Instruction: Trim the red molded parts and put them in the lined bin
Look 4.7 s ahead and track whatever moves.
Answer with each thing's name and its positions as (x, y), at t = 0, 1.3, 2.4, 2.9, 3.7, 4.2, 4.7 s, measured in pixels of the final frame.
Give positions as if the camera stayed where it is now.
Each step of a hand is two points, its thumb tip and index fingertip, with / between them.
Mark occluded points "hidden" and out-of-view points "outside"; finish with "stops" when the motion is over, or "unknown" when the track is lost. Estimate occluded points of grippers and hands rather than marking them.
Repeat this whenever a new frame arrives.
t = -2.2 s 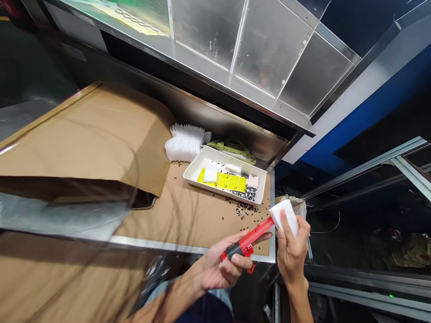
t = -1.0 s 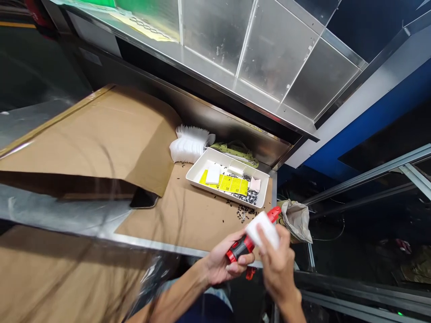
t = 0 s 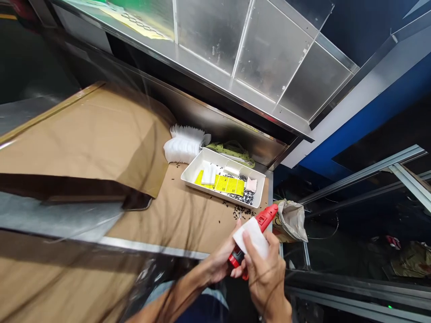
white sponge block: (251, 239) (286, 212) (280, 209) (268, 225) (276, 217) (287, 219) (285, 210)
right hand: (262, 241)/(255, 223) (277, 226)/(276, 210) (274, 222)/(272, 207) (269, 235)/(262, 219) (280, 222)/(276, 206) (295, 230)/(290, 213) (278, 230)/(278, 212)

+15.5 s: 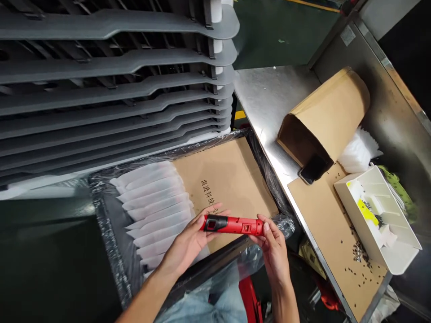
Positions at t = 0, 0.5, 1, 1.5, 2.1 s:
red molded part with black grip: (233, 225) (260, 250) (270, 272) (277, 290) (286, 317)
left hand: (207, 213)/(220, 205) (245, 212)/(249, 202) (256, 229)/(257, 218) (266, 243)/(263, 236) (284, 279)/(273, 262)
right hand: (266, 223)/(259, 217) (282, 277)/(271, 258) (291, 302)/(275, 276) (303, 314)/(279, 292) (308, 322)/(280, 312)

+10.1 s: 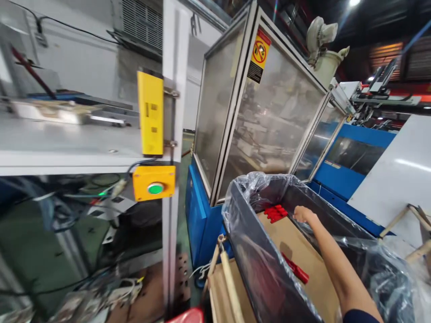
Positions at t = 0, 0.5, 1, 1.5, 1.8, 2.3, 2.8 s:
plain red molded part: (277, 216) (274, 211) (274, 209) (280, 202) (239, 228) outside hidden

